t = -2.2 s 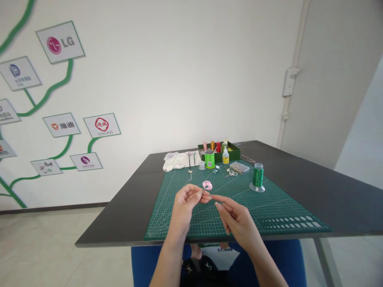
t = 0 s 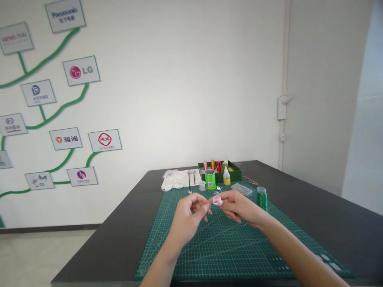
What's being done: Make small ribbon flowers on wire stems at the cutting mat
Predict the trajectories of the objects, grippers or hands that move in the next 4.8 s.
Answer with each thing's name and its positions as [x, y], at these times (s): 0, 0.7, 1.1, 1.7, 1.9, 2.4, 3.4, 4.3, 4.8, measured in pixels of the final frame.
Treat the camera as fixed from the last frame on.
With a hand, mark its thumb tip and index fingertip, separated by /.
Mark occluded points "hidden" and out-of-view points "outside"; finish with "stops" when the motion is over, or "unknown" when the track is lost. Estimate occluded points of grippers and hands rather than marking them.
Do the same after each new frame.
pink ribbon flower on wire stem: [217, 202] [217, 199] [218, 199] [221, 201] [217, 196] [213, 192] [212, 190] [226, 207] [226, 203]
left hand: [211, 204]/[209, 208] [206, 204]/[209, 206] [210, 208]/[213, 213] [211, 203]/[214, 208] [209, 198]/[209, 201] [212, 198]/[209, 200] [208, 196]/[205, 198] [214, 209]/[216, 213] [216, 206]/[217, 209]
right hand: [213, 202]/[208, 208] [218, 242]/[207, 238] [218, 207]/[206, 209] [214, 193]/[206, 194] [217, 203]/[209, 204] [226, 211]/[214, 206] [219, 216]/[210, 211] [217, 180]/[205, 180] [212, 185]/[203, 185]

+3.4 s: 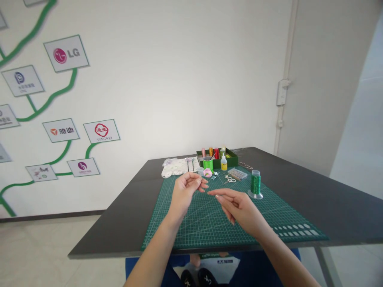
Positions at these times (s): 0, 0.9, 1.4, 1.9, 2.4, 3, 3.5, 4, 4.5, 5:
pink ribbon flower on wire stem: [208, 173] [220, 187] [221, 184] [206, 172] [201, 176] [200, 177] [199, 178] [200, 178] [201, 178] [197, 175]
left hand: [204, 178]/[202, 180] [210, 190]/[212, 193] [212, 187]/[212, 190] [200, 176]/[200, 177] [197, 181]/[198, 181] [197, 183]/[199, 183] [197, 183]/[198, 183] [197, 183]/[198, 183] [199, 182]/[199, 183] [196, 180]/[195, 181]
right hand: [214, 195]/[206, 193] [212, 164]/[202, 164] [208, 170]/[200, 170] [211, 191]/[203, 191] [212, 198]/[208, 200] [218, 182]/[218, 182] [222, 177]/[223, 178] [218, 177]/[220, 176] [209, 178]/[207, 178] [199, 185]/[197, 184]

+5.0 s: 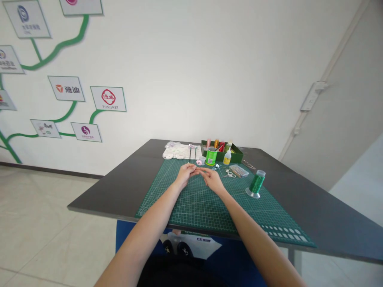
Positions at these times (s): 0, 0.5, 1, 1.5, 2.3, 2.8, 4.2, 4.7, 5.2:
pink ribbon flower on wire stem: [199, 163] [199, 165] [203, 175] [207, 181] [206, 173] [203, 167] [203, 176] hidden hidden
left hand: [197, 167]/[196, 167] [196, 168]/[194, 168] [198, 175]/[198, 176] [202, 181]/[202, 181] [203, 175]/[201, 175] [200, 170]/[197, 171] [196, 176]/[198, 177] stops
right hand: [200, 172]/[197, 171] [202, 176]/[197, 176] [204, 172]/[200, 174] [209, 169]/[203, 169] [204, 174]/[201, 174] [203, 178]/[198, 178] [202, 183]/[196, 183] [203, 179]/[197, 178] [204, 178]/[198, 178]

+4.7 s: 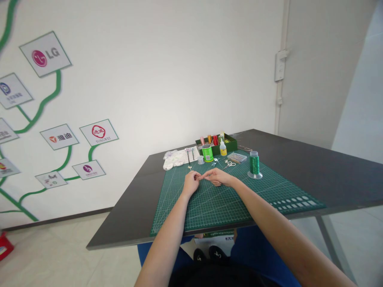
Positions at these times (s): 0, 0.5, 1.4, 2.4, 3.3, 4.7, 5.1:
pink ribbon flower on wire stem: hidden hidden [208, 177] [208, 172] [203, 169] [196, 165] [200, 166]
left hand: [199, 178]/[202, 178] [200, 178]/[202, 178] [202, 179]/[204, 179] [206, 175]/[204, 176] [199, 173]/[199, 173] stops
right hand: [204, 178]/[199, 180] [205, 178]/[200, 179] [207, 174]/[201, 174] [208, 176]/[203, 175] [206, 180]/[200, 179] [215, 168]/[212, 165] [201, 178]/[198, 170]

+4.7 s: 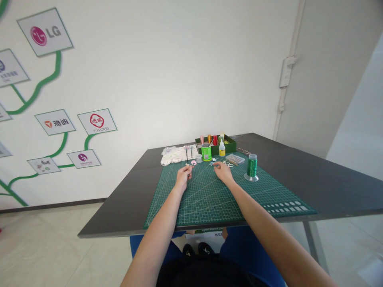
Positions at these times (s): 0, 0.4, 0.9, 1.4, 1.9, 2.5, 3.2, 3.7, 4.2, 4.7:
pink ribbon flower on wire stem: [194, 163] [198, 165] [199, 168] [200, 169] [207, 178] [208, 175] [199, 166] [197, 164] [198, 161] [198, 161]
left hand: [194, 167]/[194, 168] [197, 168]/[196, 168] [196, 170]/[197, 171] [195, 173]/[197, 173] [201, 179]/[203, 180] [203, 177]/[204, 178] [195, 169]/[196, 170] [193, 168]/[194, 169] [193, 164]/[195, 164] [193, 165]/[195, 165]
right hand: [212, 167]/[209, 164] [197, 176]/[195, 168] [200, 172]/[196, 173] [200, 174]/[196, 176] [202, 169]/[199, 171] [207, 168]/[203, 169] [203, 175]/[200, 177] [202, 175]/[197, 176] [202, 172]/[197, 174] [204, 167]/[200, 169]

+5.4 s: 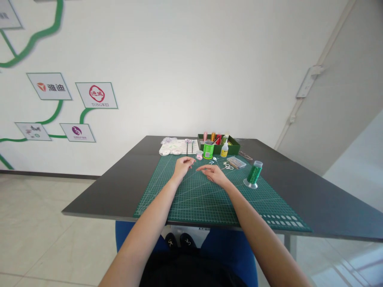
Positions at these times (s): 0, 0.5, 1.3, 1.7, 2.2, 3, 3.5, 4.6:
pink ribbon flower on wire stem: [199, 157] [199, 160] [200, 163] [200, 163] [200, 163] [206, 172] [210, 164] [193, 154]
left hand: [194, 160]/[195, 161] [194, 163]/[195, 165] [193, 165]/[195, 166] [194, 164]/[195, 166] [194, 164]/[195, 165] [199, 170]/[200, 172] [204, 165]/[204, 167] [191, 157]/[190, 161]
right hand: [201, 171]/[196, 172] [200, 174]/[196, 175] [201, 177]/[194, 176] [200, 177]/[194, 177] [201, 177]/[194, 176] [207, 167]/[200, 166] [207, 164]/[201, 163] [204, 171]/[198, 169]

